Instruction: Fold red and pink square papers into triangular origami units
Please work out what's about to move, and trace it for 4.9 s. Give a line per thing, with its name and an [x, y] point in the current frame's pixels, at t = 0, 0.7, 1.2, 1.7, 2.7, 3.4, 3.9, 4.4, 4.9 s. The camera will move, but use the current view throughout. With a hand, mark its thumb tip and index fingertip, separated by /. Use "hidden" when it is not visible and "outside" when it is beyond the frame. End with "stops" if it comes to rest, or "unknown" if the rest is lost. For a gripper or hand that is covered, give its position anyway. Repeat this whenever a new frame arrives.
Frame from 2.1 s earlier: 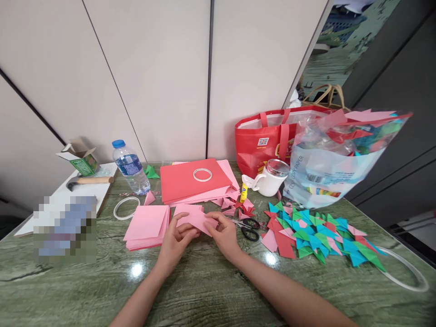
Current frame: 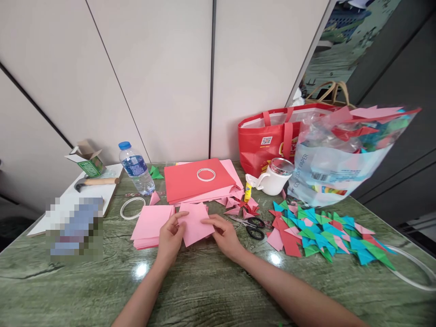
pink square paper: [196, 226] [203, 218] [205, 221] [204, 224] [204, 227] stops
left hand: [188, 223]/[188, 213] [205, 243]/[205, 222] [202, 231]/[198, 224] [201, 230]/[197, 220] [201, 229]/[199, 220] [204, 230]/[201, 223] [204, 231]/[201, 223] [204, 231]/[205, 225] [200, 230]/[203, 226]
right hand: [210, 229]/[200, 223] [207, 227]/[204, 224] [205, 229]/[209, 226] [205, 230]/[208, 219] [208, 225]/[206, 221] [205, 227]/[205, 224] [205, 226]/[206, 226] [204, 227]/[205, 226] [208, 222]/[210, 222]

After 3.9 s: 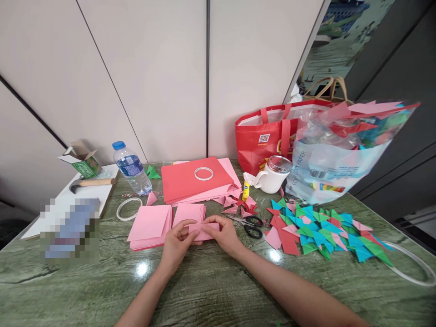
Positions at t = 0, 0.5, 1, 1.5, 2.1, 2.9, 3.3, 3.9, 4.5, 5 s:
pink square paper: [202, 232] [202, 233] [203, 230] [206, 228] [200, 225] [198, 229] [198, 227] [203, 218] [196, 219] [199, 222]
left hand: [201, 232]/[198, 223] [200, 232]/[202, 226] [196, 230]/[199, 227] [195, 232]/[199, 227] [192, 228]/[195, 223] [196, 229]/[196, 223] [197, 233]/[197, 220] [191, 222]/[188, 212] [191, 225]/[185, 214] [193, 227]/[187, 209]
right hand: [202, 227]/[203, 226] [201, 227]/[202, 227] [205, 222]/[208, 223] [199, 237]/[202, 217] [200, 233]/[203, 220] [202, 230]/[198, 226] [204, 227]/[200, 224] [209, 220]/[211, 207] [205, 229]/[202, 224] [202, 233]/[201, 219]

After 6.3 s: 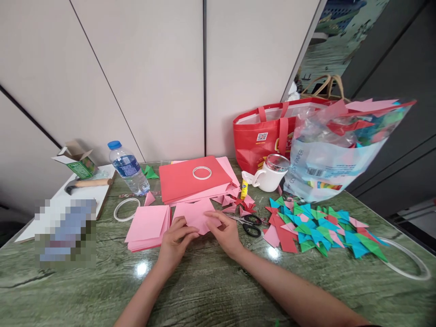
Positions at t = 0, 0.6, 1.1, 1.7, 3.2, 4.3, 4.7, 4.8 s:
left hand: [198, 232]/[200, 232] [195, 228]/[183, 207] [197, 228]/[195, 225] [197, 228]/[190, 235] [195, 228]/[186, 236] [197, 228]/[188, 208] [193, 226]/[187, 210] [192, 225]/[187, 211]
right hand: [207, 222]/[203, 215] [200, 229]/[202, 219] [200, 229]/[204, 221] [201, 229]/[201, 229] [202, 231]/[206, 210] [204, 223]/[202, 220] stops

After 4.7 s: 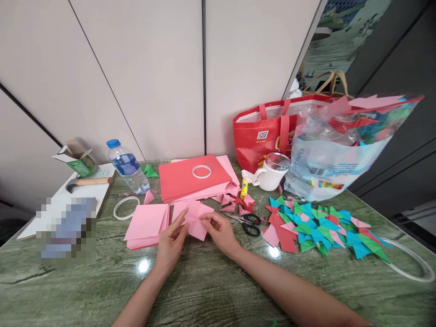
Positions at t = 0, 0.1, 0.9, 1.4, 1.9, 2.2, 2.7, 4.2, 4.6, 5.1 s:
left hand: [192, 225]/[186, 209] [191, 224]/[187, 210] [192, 226]/[191, 215] [199, 231]/[196, 217] [200, 231]/[196, 217] [201, 233]/[197, 217] [199, 233]/[199, 222] [193, 227]/[191, 219] [190, 227]/[191, 219] [193, 219]/[194, 210]
right hand: [203, 222]/[199, 220] [203, 222]/[199, 220] [196, 232]/[198, 231] [199, 226]/[208, 221] [200, 227]/[210, 218] [200, 225]/[211, 208] [200, 226]/[208, 206] [200, 225]/[202, 213] [204, 221]/[209, 216] [209, 220]/[200, 217]

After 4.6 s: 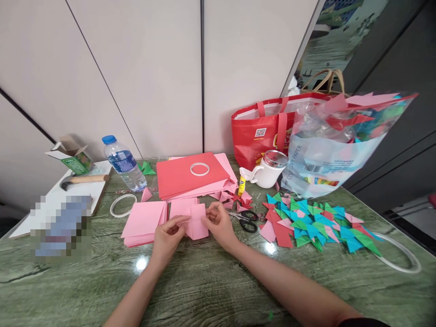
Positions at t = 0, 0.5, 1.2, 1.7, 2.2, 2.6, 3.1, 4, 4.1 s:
pink square paper: [196, 222] [198, 216] [204, 205] [204, 200] [205, 194] stops
left hand: [188, 224]/[189, 216] [191, 216]/[191, 207] [197, 203]/[199, 197] [196, 201]/[198, 197] [202, 206]/[202, 202] [201, 206]/[201, 205] [200, 204]/[201, 196] stops
right hand: [201, 218]/[207, 213] [206, 217]/[198, 214] [203, 216]/[199, 209] [202, 210]/[201, 204] [205, 204]/[205, 201] [206, 203]/[206, 203] [205, 204]/[208, 205] [206, 201]/[205, 200] [206, 201]/[205, 200]

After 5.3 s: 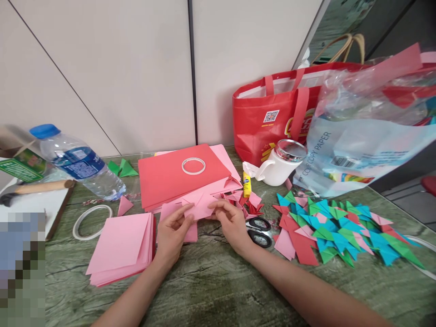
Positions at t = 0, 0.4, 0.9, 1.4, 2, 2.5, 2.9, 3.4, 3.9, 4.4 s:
pink square paper: [200, 206] [202, 215] [195, 215] [198, 214] [202, 212] stops
left hand: [195, 216]/[193, 204] [195, 217]/[191, 201] [189, 213]/[188, 202] [193, 215]/[193, 203] [202, 221]/[200, 205] [202, 223]/[200, 205] [203, 222]/[199, 202] [201, 222]/[200, 205] stops
right hand: [214, 210]/[208, 209] [210, 211]/[205, 211] [209, 219]/[197, 211] [197, 233]/[197, 220] [202, 217]/[208, 217] [204, 217]/[208, 217] [204, 216]/[209, 216] [204, 216]/[208, 218] [202, 220]/[206, 214] [202, 220]/[208, 213]

